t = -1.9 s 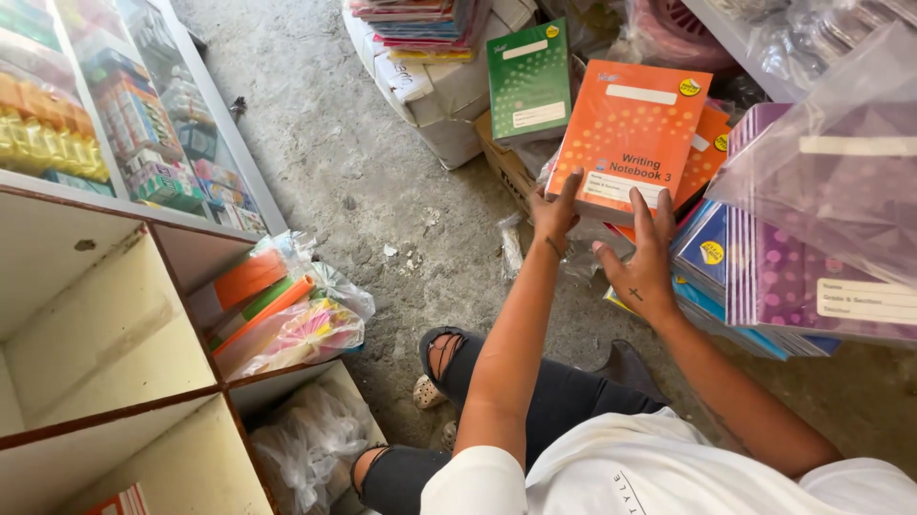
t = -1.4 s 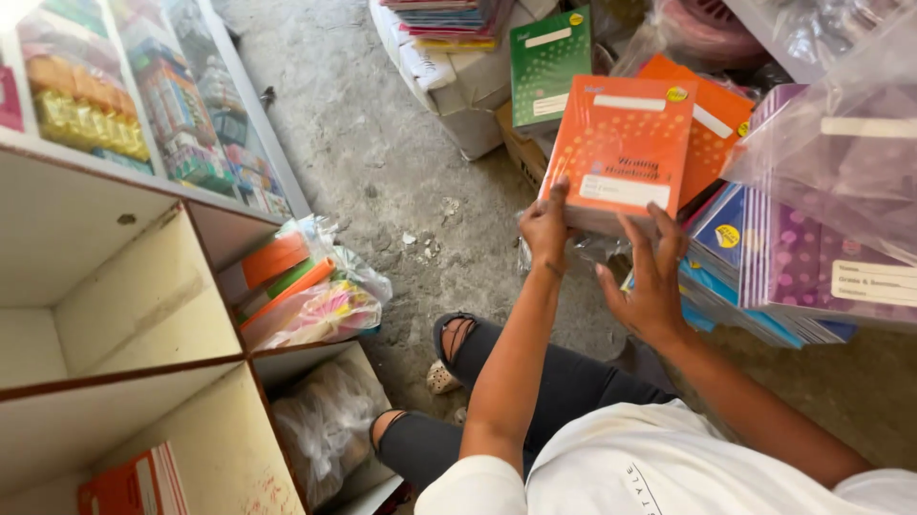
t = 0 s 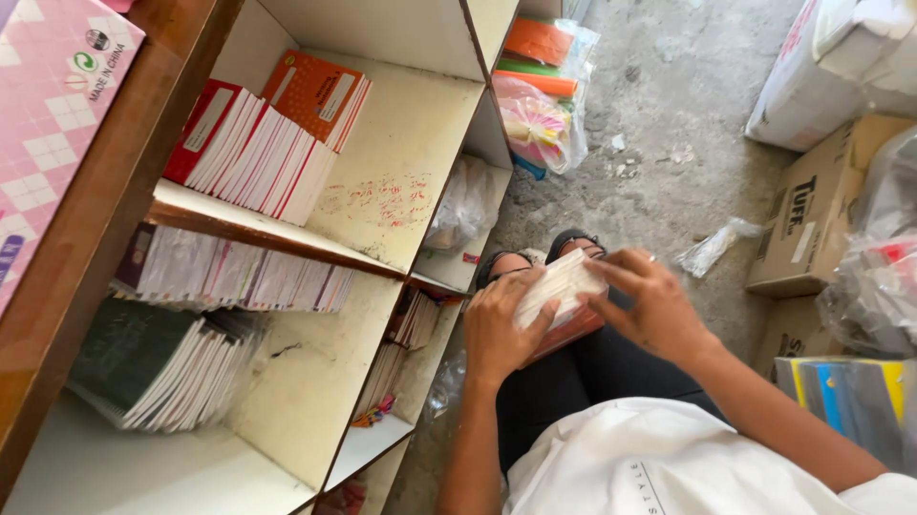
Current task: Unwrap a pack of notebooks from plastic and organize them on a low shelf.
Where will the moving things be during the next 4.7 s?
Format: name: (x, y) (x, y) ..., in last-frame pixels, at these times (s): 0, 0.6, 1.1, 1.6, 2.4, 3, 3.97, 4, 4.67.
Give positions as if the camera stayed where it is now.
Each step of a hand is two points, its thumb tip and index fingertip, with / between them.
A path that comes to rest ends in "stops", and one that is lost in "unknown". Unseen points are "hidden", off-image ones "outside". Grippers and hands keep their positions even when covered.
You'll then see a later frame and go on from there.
stack of orange writing notebooks: (559, 300) (534, 289) (542, 286) (560, 293) (563, 284) (557, 277) (563, 283) (563, 282) (557, 299)
clear plastic wrap: (559, 300) (539, 289) (548, 289) (562, 299) (576, 299) (564, 285) (576, 276) (575, 274) (589, 289)
left hand: (558, 301)/(541, 267) (559, 303)/(545, 268) (556, 318)/(555, 294) (571, 348)/(561, 308) (569, 338)/(548, 312) (562, 321)/(550, 289) (562, 295)/(550, 235) (560, 291)/(538, 228) (579, 308)/(534, 249)
right hand: (582, 297)/(582, 264) (572, 296)/(572, 291) (560, 307)/(565, 291) (559, 336)/(591, 335) (565, 333)/(591, 318) (566, 305)/(606, 306) (574, 304)/(569, 263) (579, 295)/(568, 263) (606, 254)/(582, 257)

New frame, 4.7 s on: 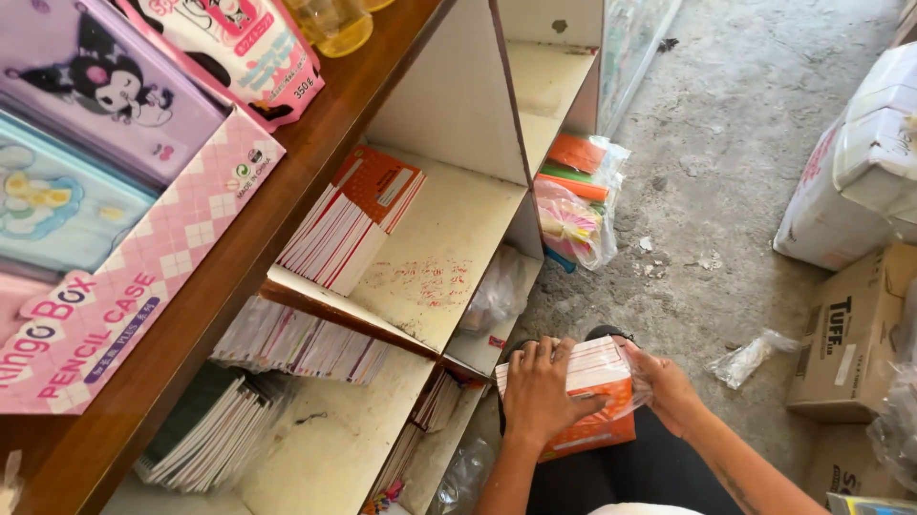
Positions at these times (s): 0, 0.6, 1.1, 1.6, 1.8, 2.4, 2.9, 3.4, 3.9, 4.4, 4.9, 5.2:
stack of orange writing notebooks: (587, 393) (586, 392) (589, 386) (580, 392) (579, 392) (579, 402) (587, 398) (583, 401) (594, 402) (595, 397) (578, 379) (558, 371)
clear plastic wrap: (619, 386) (632, 392) (642, 376) (613, 402) (636, 420) (641, 430) (636, 419) (637, 431) (643, 427) (636, 395) (652, 380) (642, 378)
left hand: (608, 404)/(564, 340) (611, 424)/(567, 354) (605, 413)/(563, 346) (608, 399)/(566, 342) (609, 406)/(567, 345) (624, 409)/(571, 368) (583, 376)/(572, 368) (578, 374)/(570, 367) (594, 388)/(589, 382) (591, 391)/(584, 397) (578, 381)/(568, 384) (591, 394)/(543, 348)
right hand: (634, 351)/(609, 351) (623, 378)/(621, 395) (620, 384)/(614, 355) (600, 390)/(585, 379) (588, 378)/(583, 367) (569, 361)/(584, 361) (605, 395)/(585, 360) (586, 370)/(566, 345) (590, 350)/(576, 335) (595, 320)/(587, 322) (663, 330)/(668, 330) (660, 326)/(670, 327)

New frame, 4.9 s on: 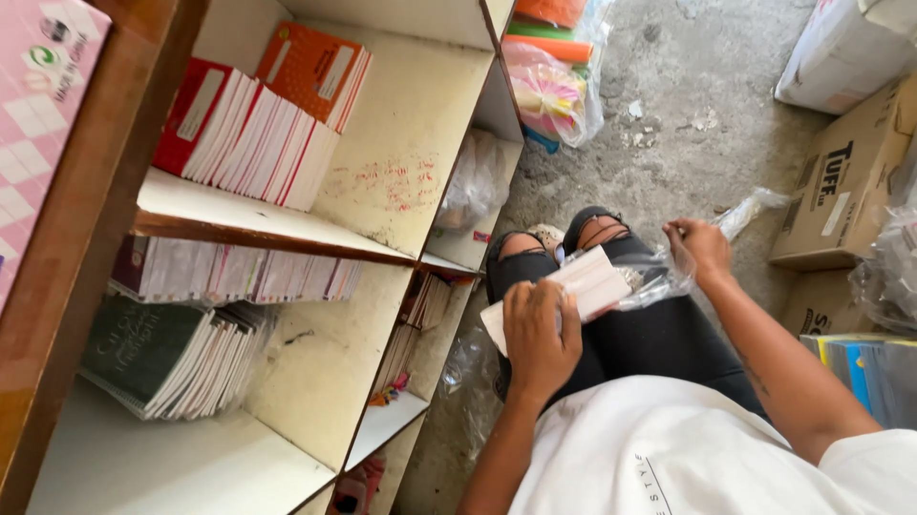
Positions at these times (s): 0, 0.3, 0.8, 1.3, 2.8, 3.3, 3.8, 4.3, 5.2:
stack of orange writing notebooks: (573, 293) (551, 285) (551, 304) (601, 285) (567, 274) (570, 275) (579, 278) (569, 284) (564, 285)
clear plastic wrap: (652, 279) (642, 279) (642, 306) (718, 287) (643, 302) (636, 319) (644, 326) (665, 336) (647, 333)
left hand: (573, 295)/(561, 300) (588, 306)/(534, 262) (570, 327)/(517, 298) (566, 340)/(524, 308) (576, 298)/(536, 253) (570, 296)/(535, 255) (602, 302)/(554, 265) (613, 248)/(624, 232) (621, 241)/(630, 232)
right hand: (665, 226)/(670, 225) (662, 222)/(673, 221) (658, 227)/(668, 233) (790, 150)/(775, 166) (598, 258)/(628, 280) (632, 270)/(667, 296) (621, 260)/(649, 255) (635, 277)/(644, 279) (623, 283)/(650, 296)

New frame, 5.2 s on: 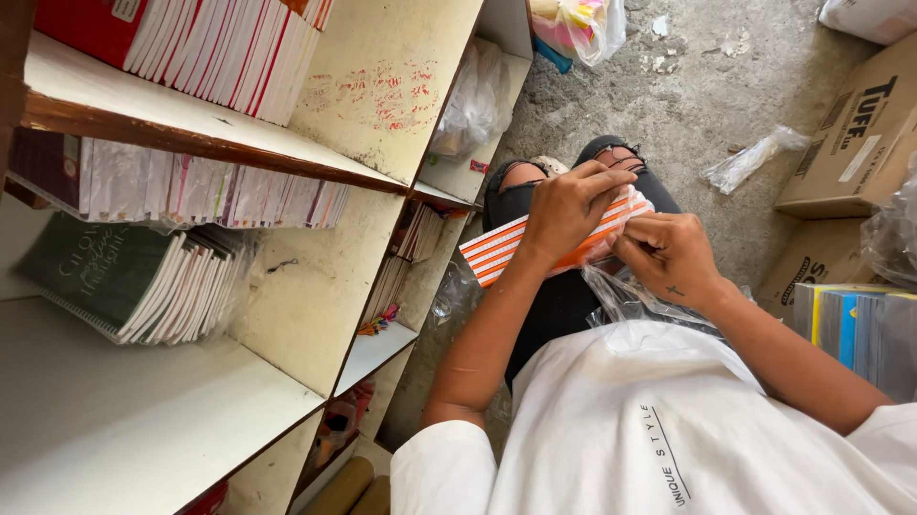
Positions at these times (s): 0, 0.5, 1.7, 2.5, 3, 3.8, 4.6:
stack of orange writing notebooks: (552, 236) (563, 237) (565, 201) (555, 195) (602, 161) (598, 183) (589, 177)
clear plastic wrap: (638, 293) (628, 289) (643, 269) (614, 273) (601, 272) (628, 291) (641, 267)
left hand: (621, 189)/(632, 178) (615, 204)/(625, 173) (590, 132)/(575, 149) (619, 183)/(558, 136) (606, 217)/(536, 171) (582, 214)/(570, 152) (601, 222)/(598, 128)
right hand: (617, 237)/(645, 253) (624, 263)/(645, 275) (633, 175)/(650, 198) (641, 210)/(651, 214) (592, 234)/(618, 158) (617, 209)/(607, 209) (644, 218)/(639, 222)

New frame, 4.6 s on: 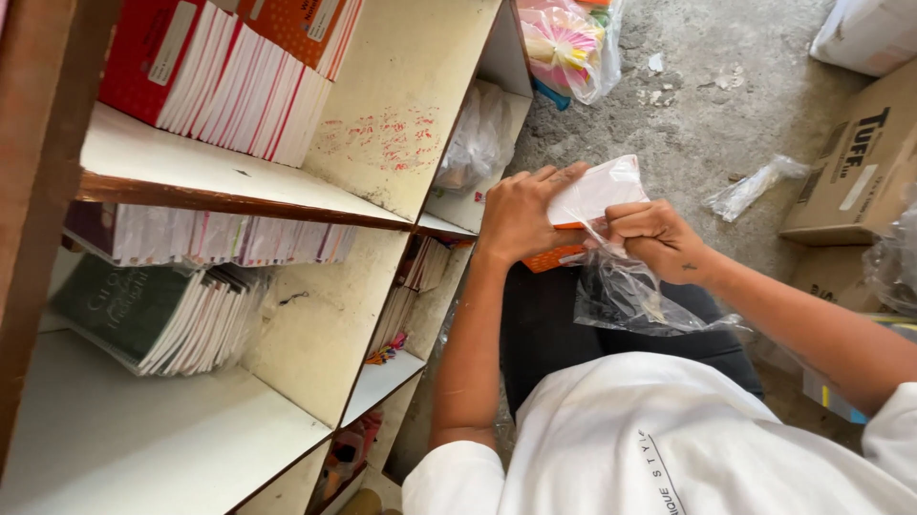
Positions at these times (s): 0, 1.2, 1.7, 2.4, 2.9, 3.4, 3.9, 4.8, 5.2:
stack of orange writing notebooks: (580, 207) (549, 204) (525, 236) (576, 281) (570, 255) (573, 257) (579, 228) (578, 273) (578, 269)
clear plastic wrap: (630, 293) (679, 250) (670, 293) (567, 217) (593, 175) (730, 215) (700, 287) stops
left hand: (593, 250)/(586, 163) (549, 220)/(516, 153) (507, 270)/(463, 210) (560, 302)/(553, 250) (582, 288)/(543, 189) (584, 288)/(550, 229) (582, 259)/(548, 201) (538, 273)/(501, 263) (531, 261)/(493, 243)
right hand: (634, 246)/(629, 249) (801, 155)/(782, 144) (630, 220)/(616, 204) (570, 242)/(542, 209) (606, 168)/(601, 151) (729, 231)/(783, 194) (597, 282)/(594, 221) (581, 248)/(576, 226) (581, 239)/(582, 209)

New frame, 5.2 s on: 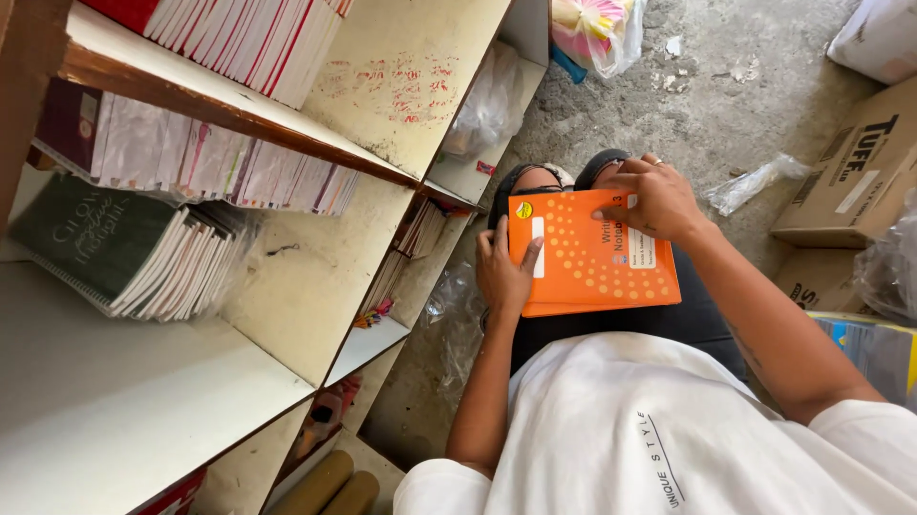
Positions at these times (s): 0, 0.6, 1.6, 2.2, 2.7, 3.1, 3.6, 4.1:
stack of orange writing notebooks: (593, 252) (609, 290) stops
small bunch of orange writing notebooks: hidden (578, 227) (607, 240) (611, 241) (609, 240) (583, 203) (559, 172) (534, 184)
left hand: (543, 240)/(503, 218) (503, 222)/(495, 213) (579, 237)/(570, 237) (593, 241)/(576, 243) (571, 236)/(574, 237) (528, 212)/(530, 206) (560, 222)/(528, 212) (529, 226)/(466, 202)
right hand: (596, 222)/(601, 191) (626, 208)/(640, 198) (569, 238)/(552, 195) (605, 166)/(606, 142) (648, 161)/(646, 142) (644, 214)/(639, 174) (615, 216)/(614, 183) (596, 210)/(596, 190)

